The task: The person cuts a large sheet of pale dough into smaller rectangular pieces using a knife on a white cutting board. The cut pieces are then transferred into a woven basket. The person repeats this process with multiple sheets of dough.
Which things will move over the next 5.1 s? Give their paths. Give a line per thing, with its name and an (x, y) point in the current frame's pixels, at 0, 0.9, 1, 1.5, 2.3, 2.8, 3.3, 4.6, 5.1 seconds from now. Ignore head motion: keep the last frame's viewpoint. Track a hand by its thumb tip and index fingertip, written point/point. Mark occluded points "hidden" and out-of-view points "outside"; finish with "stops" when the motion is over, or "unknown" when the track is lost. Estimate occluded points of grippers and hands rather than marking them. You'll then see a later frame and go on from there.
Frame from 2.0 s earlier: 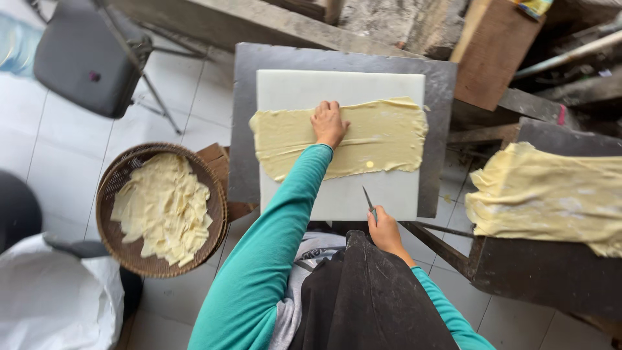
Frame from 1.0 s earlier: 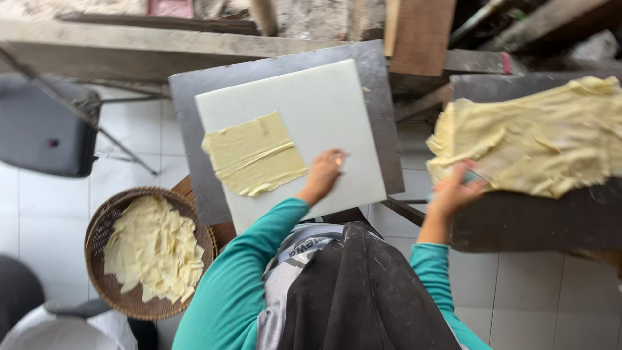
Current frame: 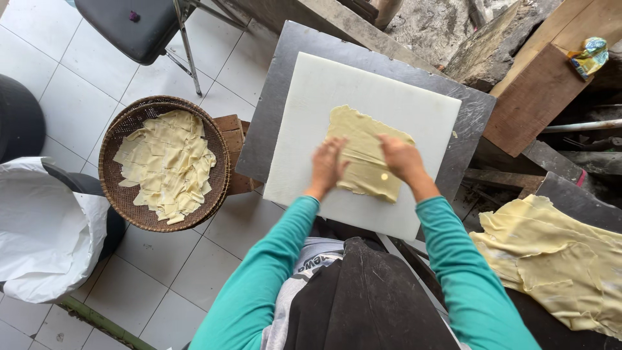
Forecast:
small knife with teal handle: (391, 144) (355, 160) (351, 162) (395, 147) (394, 137) (385, 235) (442, 216) (337, 219) (435, 234)
white cutting board: (360, 144) (360, 144) (360, 144) (360, 144) (360, 144) (360, 144) (373, 148) (219, 217) (364, 158)
pale dough piece with long creases: (367, 154) (379, 155) (379, 155) (379, 155) (379, 155) (379, 155) (380, 162) hidden hidden
left hand: (350, 161)/(346, 135) (341, 174)/(346, 126) (341, 175)/(347, 126) (350, 149)/(348, 120) (378, 160)/(381, 137) (369, 157)/(369, 134) (291, 172)/(280, 174) (163, 296)/(174, 291) (268, 177)/(271, 182)
right hand: (383, 145)/(380, 136) (364, 165)/(346, 154) (360, 169)/(343, 157) (399, 162)/(401, 142) (392, 145)/(401, 129) (378, 244)/(394, 232) (426, 212)/(436, 216) (322, 228)/(321, 222) (426, 233)/(436, 231)

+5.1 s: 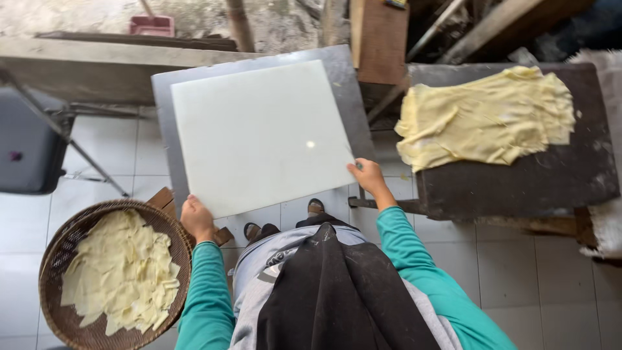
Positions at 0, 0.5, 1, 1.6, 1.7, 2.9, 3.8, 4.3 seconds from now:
small knife with teal handle: (356, 163) (494, 138) (605, 115) (411, 65) (386, 49) (263, 110) (313, 126) (274, 94)
white cutting board: (263, 137) (271, 117) stops
squarish pale dough piece: (442, 126) (442, 126) (501, 148) (363, 102) (334, 98) (287, 119) stops
left hand: (191, 196)/(199, 202) (324, 159)/(324, 145) (465, 139)/(472, 111) (324, 104)/(327, 93) (286, 89)/(289, 76) (250, 135)/(243, 100) (246, 152)/(238, 111) (266, 115)/(259, 94)
right hand: (348, 166)/(356, 161) (481, 147)/(491, 136) (556, 116)/(569, 113) (380, 80)/(386, 74) (362, 59)/(369, 55) (266, 112)/(264, 113) (318, 126)/(309, 124) (275, 96)/(275, 86)

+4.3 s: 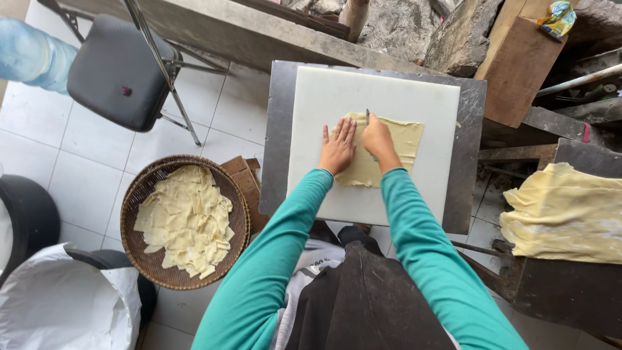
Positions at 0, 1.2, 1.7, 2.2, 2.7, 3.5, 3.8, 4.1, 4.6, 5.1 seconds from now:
small knife with teal handle: (368, 122) (414, 211) (448, 217) (333, 168) (210, 203) (440, 211) (620, 264) outside outside outside
white cutting board: (372, 146) (372, 146) (362, 163) (260, 229) (212, 287) (354, 164) (383, 153) stops
squarish pale dough piece: (377, 151) (377, 151) (371, 162) (260, 217) hidden hidden hidden hidden hidden hidden
flour-dusted pale dough sheet: (569, 214) (569, 214) (569, 214) (569, 214) (569, 214) (569, 214) (569, 214) (569, 214) (609, 231) (612, 223)
left hand: (353, 144)/(353, 121) (353, 148)/(339, 126) (291, 180)/(279, 181) (227, 302)/(234, 301) outside/(218, 349) (272, 191)/(269, 192) (333, 193)/(322, 182) (494, 203)/(477, 185) (507, 213)/(491, 208) (448, 195)/(487, 215)
right hand: (369, 126)/(371, 114) (403, 218)/(421, 205) (426, 214)/(435, 218) (331, 186)/(330, 182) (212, 213)/(221, 213) (434, 213)/(443, 210) (621, 254)/outside outside outside outside

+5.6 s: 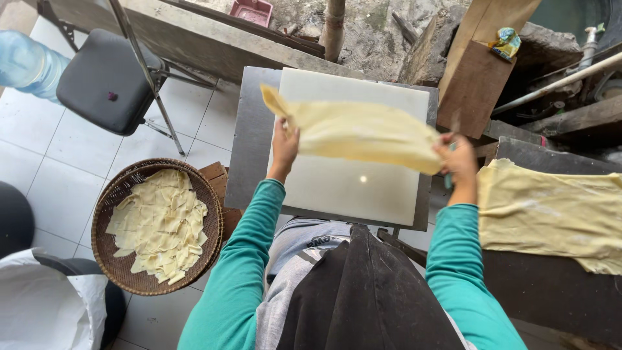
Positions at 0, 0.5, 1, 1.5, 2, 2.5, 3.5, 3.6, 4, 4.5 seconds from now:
small knife with teal handle: (452, 146) (421, 161) (355, 140) (358, 204) (355, 158) (394, 189) (368, 169) (350, 156) (341, 215) (361, 214)
flour-dusted pale dough sheet: (358, 133) (350, 147) (346, 147) (346, 147) (328, 147) (357, 177) stops
flour-dusted square dough piece: hidden hidden hidden (386, 148) (375, 118) (363, 112) stops
left hand: (298, 129)/(288, 115) (301, 141)/(278, 127) (295, 142)/(293, 123) (352, 133)/(351, 123) (342, 89)/(340, 79) (333, 170)/(329, 149) (337, 170)/(337, 148) (338, 170)/(338, 149) (340, 172)/(341, 149) (361, 178)/(364, 157)
right hand: (433, 144)/(440, 140) (408, 163)/(424, 160) (357, 144)/(353, 141) (359, 211)/(360, 202) (349, 164)/(358, 163) (391, 190)/(397, 182) (372, 178)/(372, 164) (353, 160)/(354, 149) (337, 231)/(344, 212) (354, 229)/(366, 211)

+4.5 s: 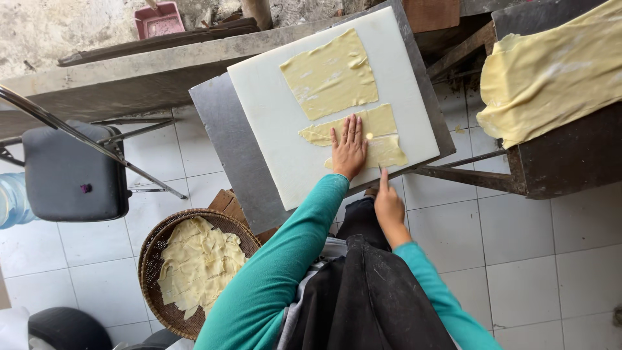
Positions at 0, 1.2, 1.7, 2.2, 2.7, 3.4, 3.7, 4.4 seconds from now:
small knife with teal handle: (382, 173) (389, 43) (334, 88) (318, 52) (348, 104) (403, 105) (426, 111) (337, 143)
white cutting board: (333, 110) (333, 110) (333, 110) (333, 110) (333, 110) (333, 110) (331, 108) (277, 222)
flour-dusted pale dough sheet: (358, 140) (358, 140) (358, 140) (358, 140) (358, 140) (358, 140) (352, 138) (300, 222)
flour-dusted square dough piece: (330, 75) (330, 75) (330, 75) (330, 75) (330, 75) (330, 75) (323, 79) (239, 203)
left hand: (365, 139)/(358, 117) (315, 102)/(292, 64) (321, 109)/(300, 67) (311, 86)/(295, 66) (318, 82)/(303, 62) (319, 83)/(299, 68) (279, 176)/(263, 182) (259, 303)/(265, 301)
right hand: (382, 191)/(385, 167) (395, 42)/(381, 45) (342, 86)/(333, 86) (326, 63)/(319, 51) (355, 118)/(350, 99) (394, 114)/(406, 90) (416, 118)/(419, 114) (334, 160)/(333, 155)

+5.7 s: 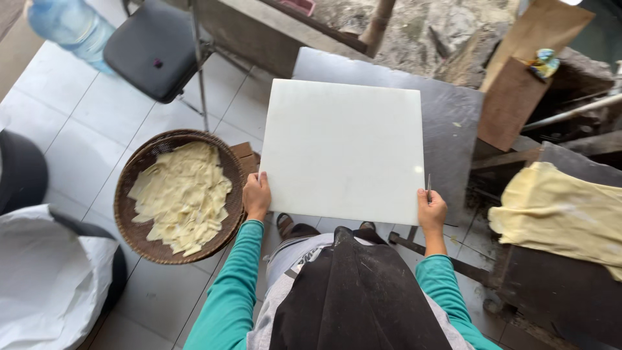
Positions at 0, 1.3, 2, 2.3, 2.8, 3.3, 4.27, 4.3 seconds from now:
small knife with teal handle: (429, 192) outside outside outside outside (475, 164) (380, 179) (380, 186)
white cutting board: (344, 151) (391, 132) stops
long pale dough sheet: (562, 214) (601, 230) outside outside (481, 74) (384, 123) (385, 128) (385, 128)
left hand: (263, 172)/(259, 177) (480, 210)/(474, 209) (560, 236)/(589, 270) (499, 199)/(513, 206) (339, 80)/(334, 71) (319, 138)/(298, 127) (398, 112)/(399, 101) (400, 113)/(401, 103)
right hand: (420, 190)/(420, 196) outside outside outside outside (464, 156)/(468, 158) (381, 192)/(387, 173) (381, 198)/(386, 181)

